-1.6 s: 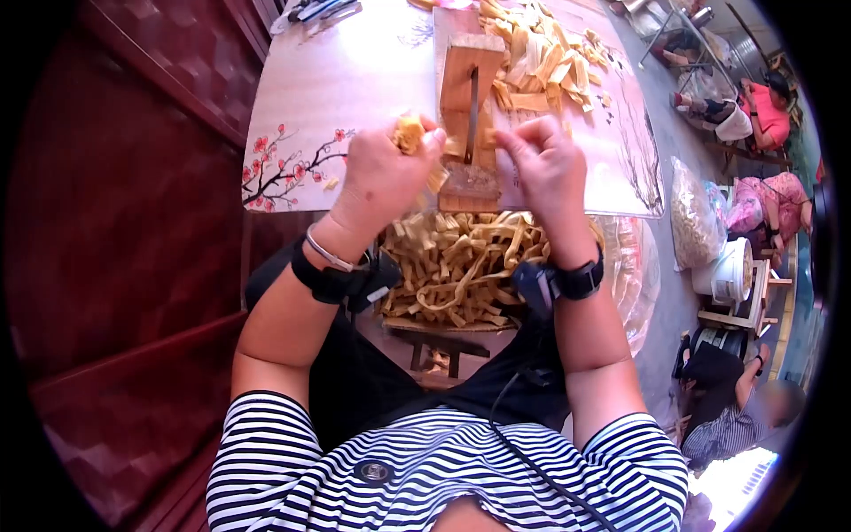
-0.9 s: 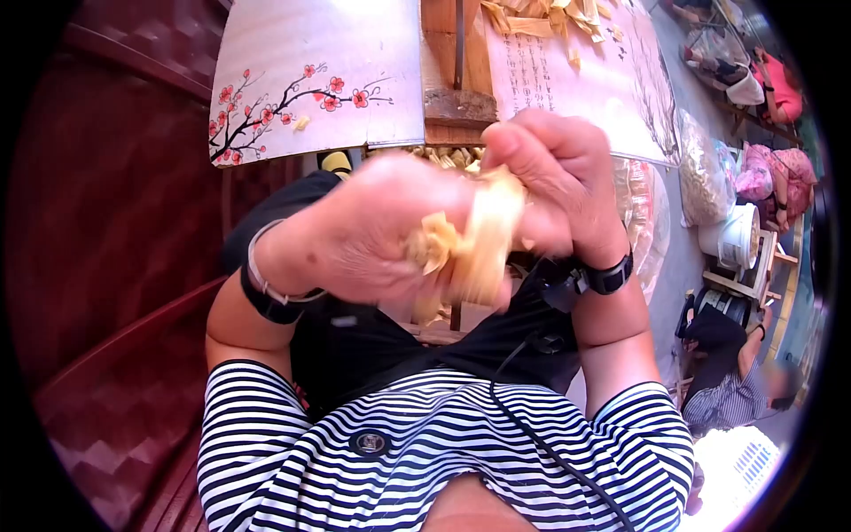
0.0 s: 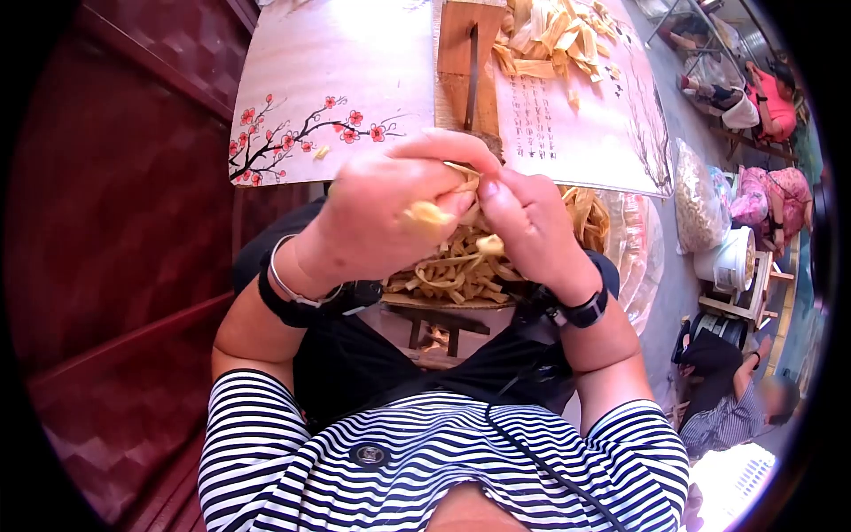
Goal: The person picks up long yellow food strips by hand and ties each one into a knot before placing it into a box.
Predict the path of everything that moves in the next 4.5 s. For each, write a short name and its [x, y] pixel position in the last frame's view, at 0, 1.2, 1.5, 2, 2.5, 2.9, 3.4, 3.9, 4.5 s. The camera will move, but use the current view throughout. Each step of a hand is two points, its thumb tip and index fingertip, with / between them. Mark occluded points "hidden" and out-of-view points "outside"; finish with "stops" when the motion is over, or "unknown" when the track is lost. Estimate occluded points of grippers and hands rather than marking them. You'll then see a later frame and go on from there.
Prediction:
long yellow tofu skin strip: [472, 189] [518, 112] [515, 141] [477, 198] [448, 227] [462, 190] [509, 176] [486, 191] [476, 131]
handful of yellow tofu skin knots: [427, 214] [373, 105] [431, 233] hidden hidden hidden hidden [414, 144] [393, 105]
left hand: [452, 190]/[455, 190] [424, 110]/[422, 111] [476, 242]/[475, 219] [462, 168]/[470, 144] [470, 229]/[472, 195] [477, 170]/[460, 134] [559, 189]/[513, 169] [405, 142]/[426, 133] [433, 119]/[438, 105]
right hand: [478, 181]/[473, 214] [522, 114]/[534, 116] [521, 156]/[542, 151] [493, 227]/[501, 220] [477, 203]/[464, 218] [475, 184]/[464, 192] [484, 200]/[482, 206] [538, 200]/[503, 238] [510, 133]/[508, 140]

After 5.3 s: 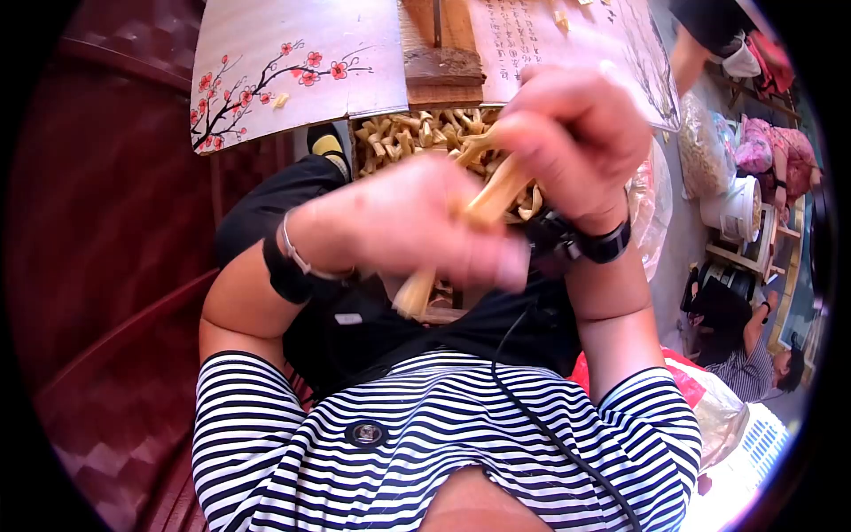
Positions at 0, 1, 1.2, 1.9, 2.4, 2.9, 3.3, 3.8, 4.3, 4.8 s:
long yellow tofu skin strip: [497, 190] [458, 163] [423, 150] [409, 108] [444, 68] [461, 55] [494, 234] [412, 102] [417, 128] [452, 80]
handful of yellow tofu skin knots: [416, 290] hidden hidden [243, 99] [331, 70] [350, 100] [426, 254] [381, 151] [263, 119] [318, 80]
left hand: [487, 257]/[478, 261] [466, 195]/[487, 132] [456, 144]/[444, 92] [334, 50]/[352, 61] [396, 56]/[398, 52] [390, 53]/[408, 24] [492, 309]/[500, 288] [444, 120]/[434, 86] [376, 83]/[386, 97] [398, 68]/[397, 59]
right hand: [486, 130]/[505, 111] [445, 135]/[435, 159] [446, 110]/[424, 106] [475, 102]/[467, 182] [481, 59]/[485, 86] [481, 73]/[498, 71] [483, 130]/[492, 132] [454, 95]/[439, 101] [460, 102]/[457, 172] [482, 70]/[485, 92]

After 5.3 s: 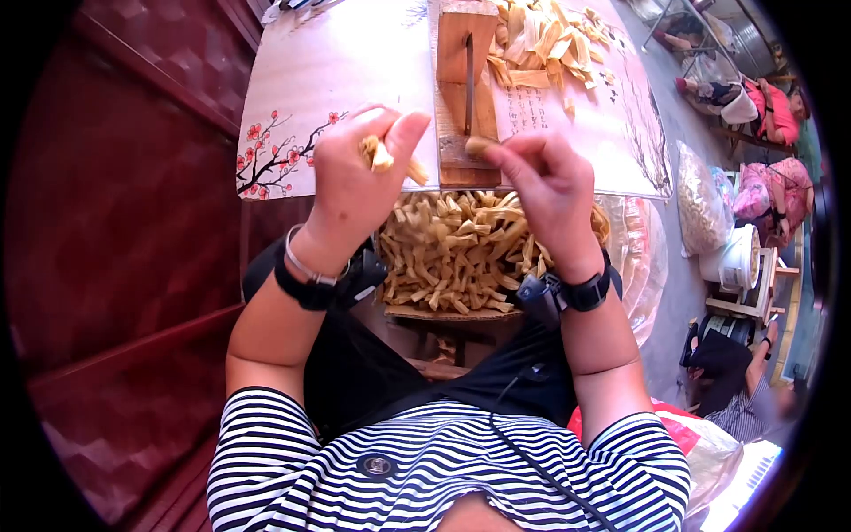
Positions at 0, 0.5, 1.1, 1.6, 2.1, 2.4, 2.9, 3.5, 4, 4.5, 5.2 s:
long yellow tofu skin strip: [479, 146] [491, 279] [456, 202] [448, 207] [471, 188] [470, 119] [457, 262] [471, 222] [458, 188] [457, 168] [484, 114]
handful of yellow tofu skin knots: [379, 154] [438, 275] [431, 227] [329, 188] [384, 170] [410, 115] [424, 195] [445, 262] [454, 234] [374, 164] [419, 119]
left hand: [428, 124]/[418, 139] [495, 314]/[501, 315] [459, 218]/[464, 189] [409, 169]/[421, 178] [441, 169]/[441, 163] [434, 108]/[434, 104] [472, 211]/[485, 199] [457, 228]/[487, 197] [451, 204]/[458, 189] [435, 175]/[439, 147] [429, 118]/[429, 115]
right hand: [496, 150]/[509, 151] [499, 201]/[497, 199] [485, 196]/[474, 198] [489, 198]/[479, 258] [492, 177]/[489, 196] [498, 116]/[513, 121] [475, 215]/[469, 197] [469, 205]/[462, 221] [462, 207]/[468, 200] [496, 177]/[478, 225] [503, 112]/[514, 116]

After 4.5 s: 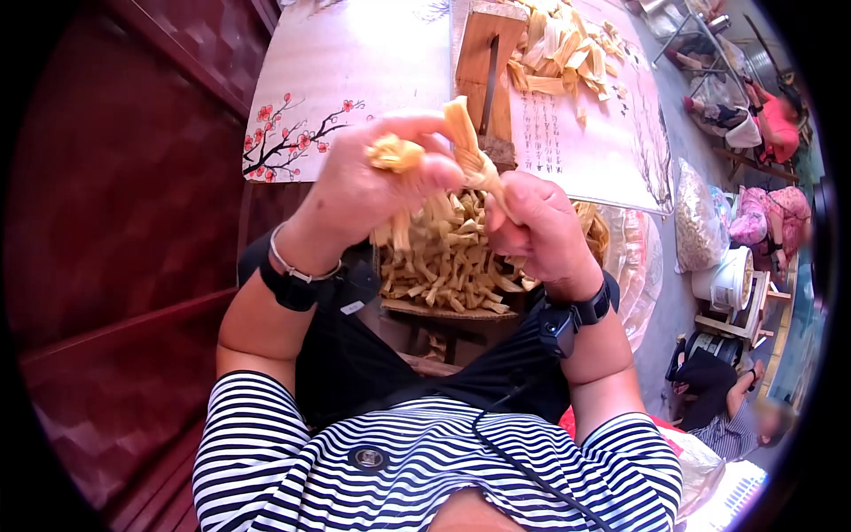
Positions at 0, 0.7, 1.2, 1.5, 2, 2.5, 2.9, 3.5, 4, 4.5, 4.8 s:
long yellow tofu skin strip: [476, 166] [502, 115] hidden hidden hidden hidden hidden hidden hidden hidden hidden
handful of yellow tofu skin knots: [395, 154] [437, 114] [490, 266] [467, 218] hidden hidden hidden hidden hidden hidden hidden
long yellow tofu skin strip: hidden hidden hidden hidden [503, 213] [505, 264] [516, 285] hidden hidden hidden hidden
bundle of long yellow strips: [592, 229] [592, 229] [592, 229] [592, 229] [592, 229] [592, 229] [592, 229] [592, 229] [569, 224] [513, 269] [505, 297]
left hand: [456, 171]/[460, 144] [448, 114]/[447, 112] [480, 272]/[483, 257] [451, 236]/[461, 222] [439, 252]/[439, 238] [509, 264]/[517, 253] [532, 293]/[544, 277] [447, 275]/[453, 262] [460, 260]/[467, 250] [457, 249]/[456, 231] [451, 244]/[453, 233]
right hand: [513, 178]/[490, 224] [520, 116]/[530, 120] [608, 88]/[628, 69] [627, 149]/[629, 126] [512, 225]/[512, 213] [530, 288]/[528, 291] [550, 371]/[541, 351] [519, 215]/[512, 188] [522, 198]/[520, 170] [550, 238]/[554, 227] [561, 258]/[557, 242]

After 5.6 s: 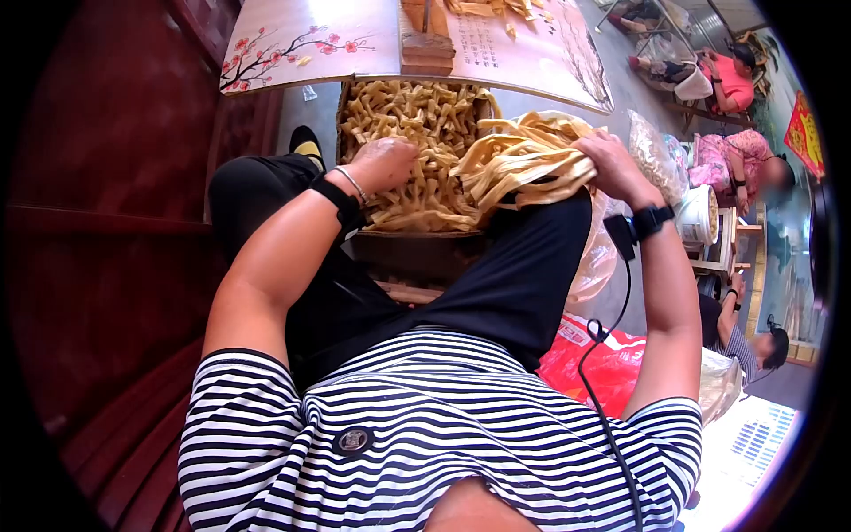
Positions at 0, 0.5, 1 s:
bundle of long yellow strips: [527, 157] [498, 134] [458, 139]
left hand: [411, 161]/[413, 156] [408, 170]/[410, 163] [402, 129]/[379, 114]
right hand: [579, 171]/[576, 152] [542, 156]/[519, 139] [482, 107]/[492, 107]

